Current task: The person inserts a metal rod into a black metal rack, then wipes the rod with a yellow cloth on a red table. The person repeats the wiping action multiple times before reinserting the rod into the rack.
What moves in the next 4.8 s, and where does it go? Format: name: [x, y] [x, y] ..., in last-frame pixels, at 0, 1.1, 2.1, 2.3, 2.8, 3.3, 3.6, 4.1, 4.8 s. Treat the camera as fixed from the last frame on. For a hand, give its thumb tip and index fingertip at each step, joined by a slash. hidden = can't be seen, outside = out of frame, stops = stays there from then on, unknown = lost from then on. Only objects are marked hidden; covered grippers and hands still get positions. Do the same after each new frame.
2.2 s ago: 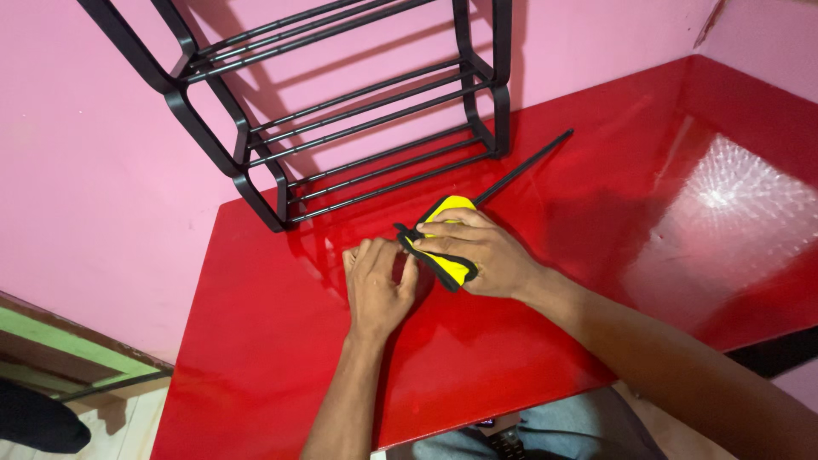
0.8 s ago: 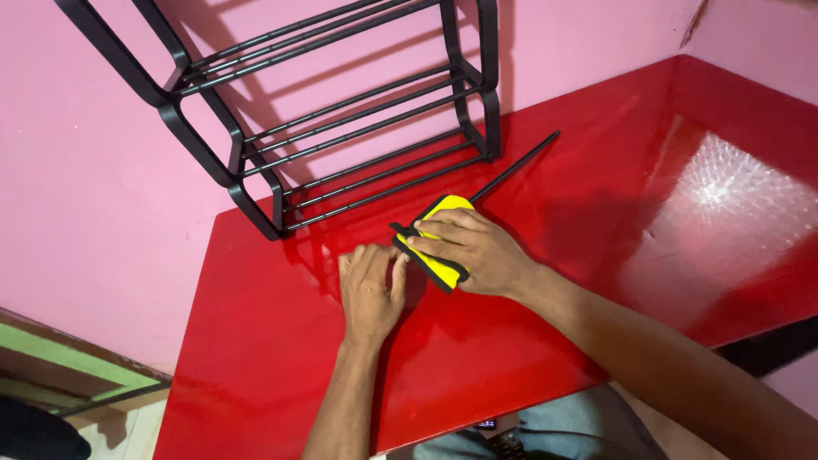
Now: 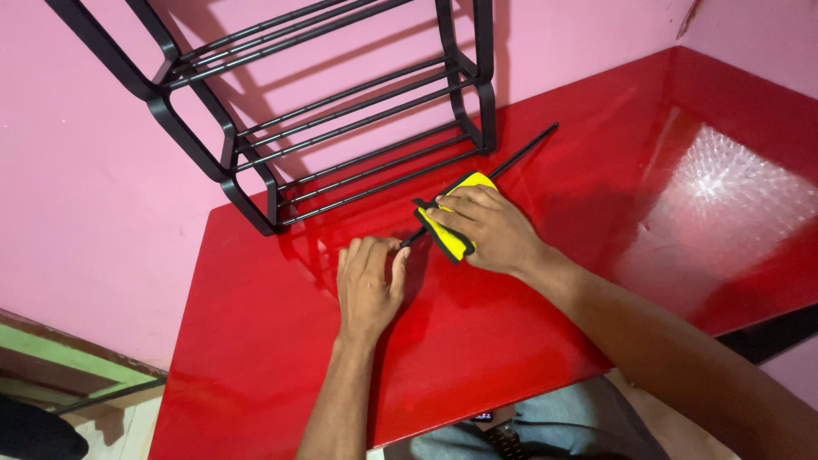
black metal rod: [464, 197] [480, 200] [480, 196] [477, 197] [476, 197] [473, 200] [479, 199] [473, 201] [472, 200]
yellow cloth with black trim: [456, 215] [442, 237] [445, 229] [436, 235] [435, 236] [432, 239] [443, 233] stops
right hand: [461, 247]/[428, 214] [446, 260]/[411, 224] [453, 252]/[413, 212] [444, 260]/[407, 224] [440, 259]/[408, 224] [439, 259]/[405, 226] [448, 253]/[414, 215] [441, 258]/[407, 219] [449, 257]/[411, 216]

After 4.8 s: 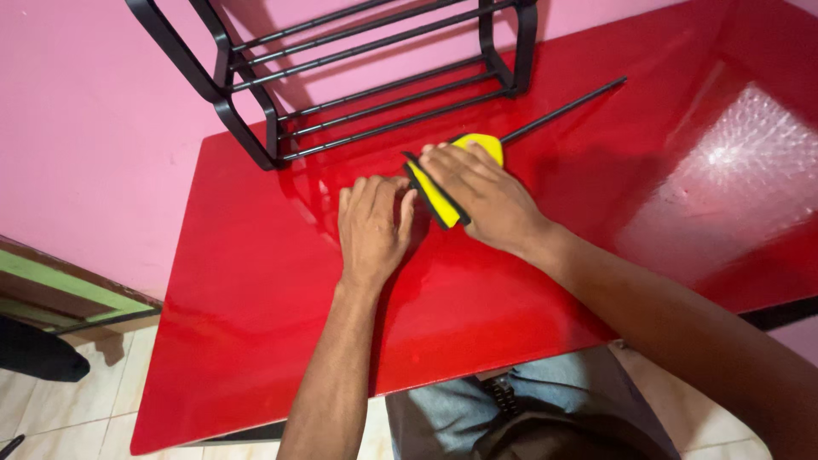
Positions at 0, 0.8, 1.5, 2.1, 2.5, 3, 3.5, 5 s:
black metal rod: [497, 143] [494, 147] [490, 152] [491, 151] [494, 146] [490, 147] [491, 147] [513, 139]
yellow cloth with black trim: [455, 178] [455, 183] [462, 179] [456, 187] [469, 174] [471, 171] [467, 170] [475, 166]
right hand: [463, 206]/[427, 156] [458, 206]/[425, 163] [459, 201]/[428, 162] [461, 209]/[430, 166] [469, 204]/[439, 162] stops

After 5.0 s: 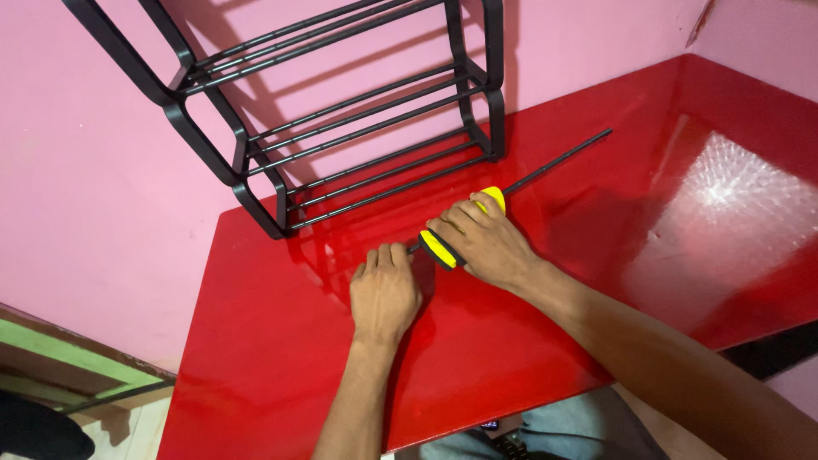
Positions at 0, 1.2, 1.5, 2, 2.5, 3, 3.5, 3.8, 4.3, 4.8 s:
black metal rod: [492, 202] [466, 177] [466, 176] [468, 185] [470, 194] [479, 198] [482, 200] [488, 202] [479, 196] [476, 209]
yellow cloth with black trim: [461, 226] [457, 199] [433, 232] [431, 239] [451, 220] [461, 222] [473, 214] [446, 241] [480, 205] [478, 214]
right hand: [462, 255]/[432, 221] [458, 237]/[434, 200] [444, 267]/[408, 236] [442, 271]/[408, 243] [459, 253]/[425, 213] [464, 252]/[431, 209] [474, 237]/[443, 201] [447, 258]/[414, 228] [478, 228]/[452, 202] [480, 231]/[452, 204]

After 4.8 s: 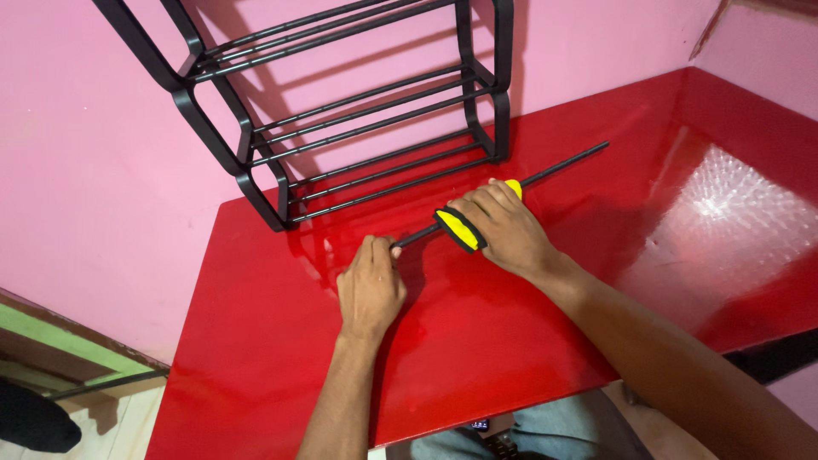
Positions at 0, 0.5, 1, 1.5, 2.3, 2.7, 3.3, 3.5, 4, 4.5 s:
black metal rod: [477, 210] [476, 219] [463, 214] [463, 213] [461, 216] [462, 219] [463, 218] [463, 221] stops
yellow cloth with black trim: [478, 215] [447, 242] [448, 235] [446, 236] [456, 227] [439, 242] [448, 237] [442, 243] [444, 240] [458, 231]
left hand: [393, 252]/[390, 246] [392, 258]/[395, 244] [389, 250]/[388, 242] [387, 252]/[387, 243] [389, 259]/[390, 250] [393, 264]/[391, 252] [405, 268]/[399, 256] [405, 272]/[400, 256] [413, 271]/[404, 260] [411, 265]/[403, 258]
right hand: [479, 231]/[453, 203] [458, 261]/[423, 223] [463, 262]/[425, 218] [461, 261]/[424, 218] [468, 254]/[432, 209] [458, 267]/[423, 234] [459, 248]/[444, 231] [452, 262]/[439, 247] [455, 263]/[442, 243] [457, 247]/[447, 231]

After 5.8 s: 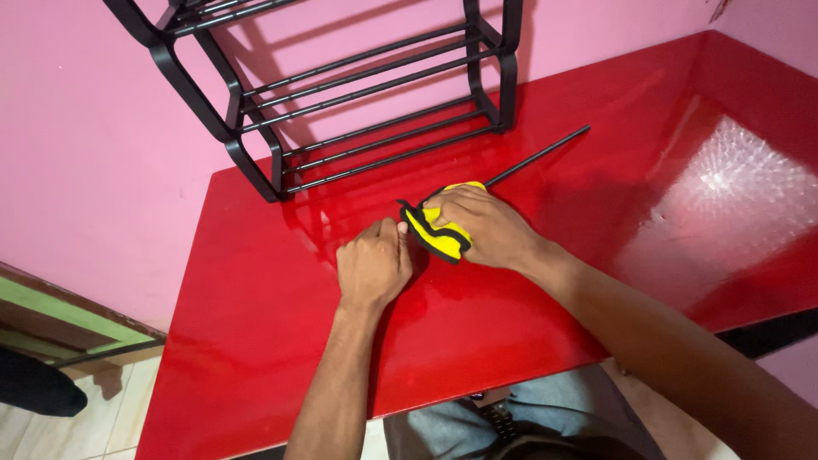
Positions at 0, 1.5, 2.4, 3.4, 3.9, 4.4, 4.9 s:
yellow cloth with black trim: [441, 222] [450, 214] [469, 201] [467, 206] [471, 200] [479, 191] [483, 188]
left hand: [403, 224]/[391, 241] [405, 240]/[397, 232] [402, 232]/[394, 232] [411, 227]/[400, 228] [407, 227]/[397, 223] [400, 224]/[389, 218] [389, 223]/[379, 220]
right hand: [452, 237]/[441, 218] [455, 230]/[446, 211] [475, 216]/[467, 196] [471, 217]/[466, 200] [471, 214]/[471, 191] [479, 201]/[480, 179] [481, 200]/[482, 178]

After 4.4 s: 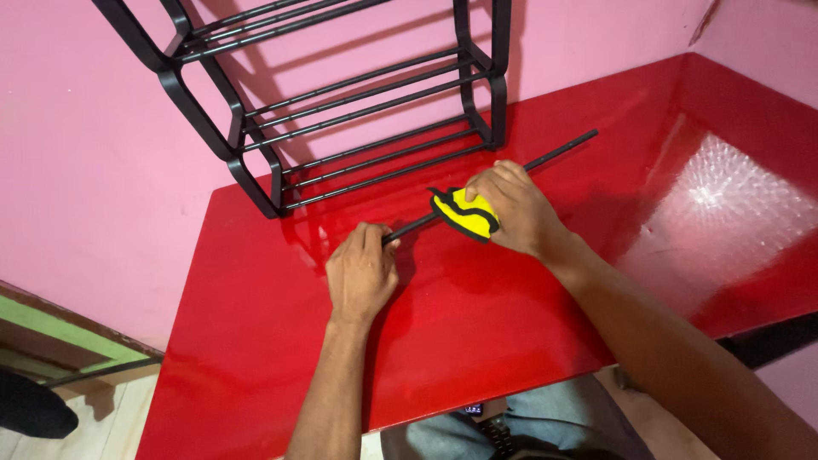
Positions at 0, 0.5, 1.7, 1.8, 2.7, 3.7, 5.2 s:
black metal rod: [463, 199] [455, 203] [443, 210] [440, 210] [442, 207] [441, 211] [425, 215]
yellow cloth with black trim: [472, 208] [475, 205] [447, 222] [464, 207] [439, 224] [459, 209] [472, 202]
left hand: [395, 240]/[385, 234] [385, 240]/[375, 237] [402, 240]/[392, 236] [402, 237]/[390, 235] [399, 239]/[390, 233] [393, 237]/[379, 250] [372, 240]/[362, 250]
right hand: [472, 217]/[472, 196] [474, 217]/[474, 195] [445, 232]/[432, 212] [455, 219]/[446, 199] [442, 240]/[417, 220] [452, 230]/[433, 203] [459, 212]/[449, 187]

